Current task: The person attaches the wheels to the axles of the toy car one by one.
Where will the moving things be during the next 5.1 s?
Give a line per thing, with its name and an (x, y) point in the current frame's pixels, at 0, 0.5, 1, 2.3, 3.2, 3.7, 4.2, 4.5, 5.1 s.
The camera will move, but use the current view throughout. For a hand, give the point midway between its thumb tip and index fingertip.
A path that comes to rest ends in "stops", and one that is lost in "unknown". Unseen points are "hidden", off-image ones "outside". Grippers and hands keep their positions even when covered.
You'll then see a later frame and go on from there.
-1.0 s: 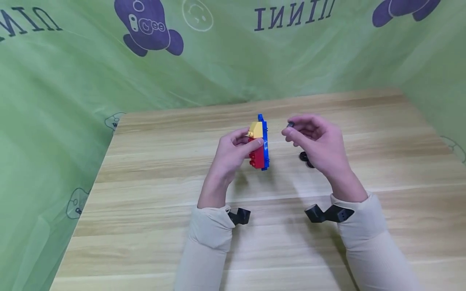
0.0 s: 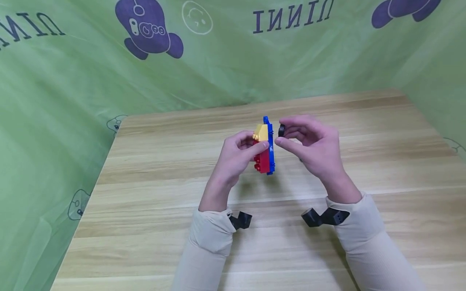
red, yellow and blue toy car: (264, 147) (267, 149) (267, 152) (266, 144) (264, 140) (263, 137) (264, 133) (262, 133) (261, 125)
black toy wheel: (282, 130) (278, 133) (277, 137) (272, 128) (267, 123) (268, 117) (265, 112) (274, 117) (270, 105)
black toy wheel: (303, 158) (303, 158) (303, 158) (303, 158) (302, 154) (304, 135) (296, 137) (287, 141) (281, 146)
left hand: (267, 140) (270, 141) (271, 150) (268, 140) (264, 136) (263, 130) (263, 125) (263, 124) (258, 127)
right hand: (281, 133) (278, 136) (276, 139) (300, 129) (301, 153) (304, 134) (292, 139) (286, 143) (280, 148)

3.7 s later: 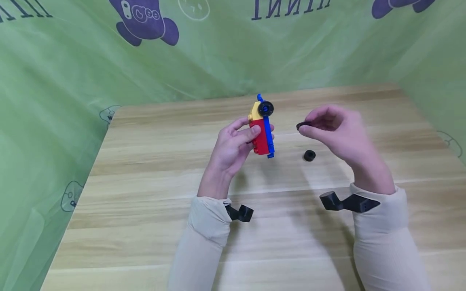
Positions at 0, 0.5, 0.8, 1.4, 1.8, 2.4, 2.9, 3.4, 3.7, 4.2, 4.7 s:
red, yellow and blue toy car: (261, 129) (261, 124) (260, 124) (259, 116) (261, 115) (261, 115) (261, 119) (261, 120) (261, 120) (262, 123) (265, 122)
black toy wheel: (266, 108) (263, 102) (272, 108) (268, 95) (270, 96) (268, 95) (266, 99) (268, 104) (265, 105) (263, 106) (269, 106)
black toy wheel: (303, 126) (295, 128) (286, 132) (280, 137) (278, 135) (278, 134) (274, 136) (273, 138) (274, 137) (276, 137) (278, 139)
right hand: (303, 126) (290, 130) (284, 134) (278, 139) (276, 137) (275, 138) (272, 138) (273, 139) (273, 138) (276, 139) (278, 141)

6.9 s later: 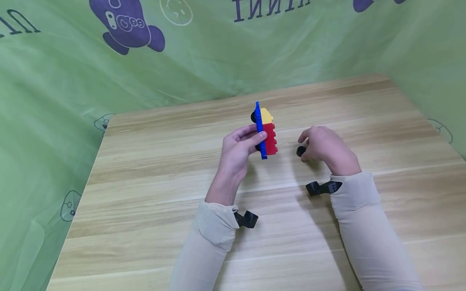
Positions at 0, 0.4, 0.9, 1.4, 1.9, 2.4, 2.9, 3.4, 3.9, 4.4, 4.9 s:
red, yellow and blue toy car: (267, 132) (266, 132) (267, 132) (269, 134) (274, 139) (278, 139) (278, 140) stops
black toy wheel: (254, 117) (255, 118) (255, 119) (256, 120) (263, 122) stops
black toy wheel: (258, 147) (259, 148) (259, 149) (261, 149) (265, 153) hidden hidden hidden hidden hidden hidden
black toy wheel: (301, 150) (301, 149) (298, 137) (293, 116) (281, 121) (273, 126) stops
left hand: (264, 128) (265, 129) (266, 129) (266, 130) (273, 134) (277, 138) stops
right hand: (303, 151) (302, 152) (297, 138) (294, 115) (280, 121) (273, 127) (275, 126) (274, 130) stops

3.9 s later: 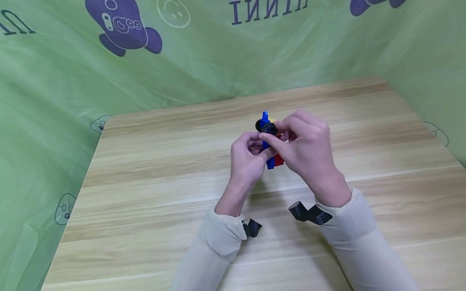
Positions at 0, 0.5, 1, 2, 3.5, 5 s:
red, yellow and blue toy car: (272, 143) (276, 146) (275, 146) (262, 139) (257, 136) (252, 129)
black toy wheel: (269, 129) (271, 130) (271, 129) (253, 124) (247, 122) (242, 118)
black toy wheel: (298, 154) (298, 154) (298, 154) (298, 154) (283, 146) (261, 146)
left hand: (274, 142) (276, 144) (276, 143) (261, 137) (254, 130) (252, 126)
right hand: (270, 133) (270, 133) (271, 132) (290, 124) (283, 151) (260, 148)

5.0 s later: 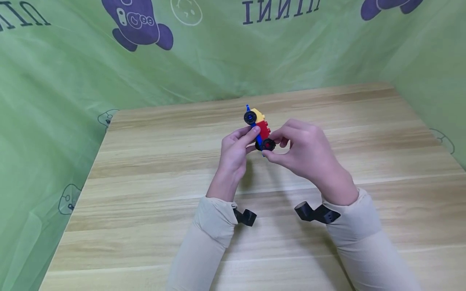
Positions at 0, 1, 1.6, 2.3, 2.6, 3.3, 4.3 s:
red, yellow and blue toy car: (260, 129) (260, 127) (261, 128) (260, 127) (259, 127) (265, 135) (267, 150)
black toy wheel: hidden hidden hidden (244, 119) (244, 118) hidden (275, 137)
black toy wheel: (258, 145) hidden hidden hidden hidden hidden (277, 162)
black toy wheel: (250, 117) (251, 116) (252, 118) (252, 116) (251, 116) (254, 119) (256, 137)
black toy wheel: (269, 145) (263, 144) (264, 146) (263, 144) (262, 144) (257, 150) (258, 163)
left hand: (260, 126) (259, 124) (260, 126) (258, 124) (258, 124) (263, 129) (256, 149)
right hand: (268, 147) (263, 148) (264, 150) (262, 149) (262, 149) (272, 138) (267, 149)

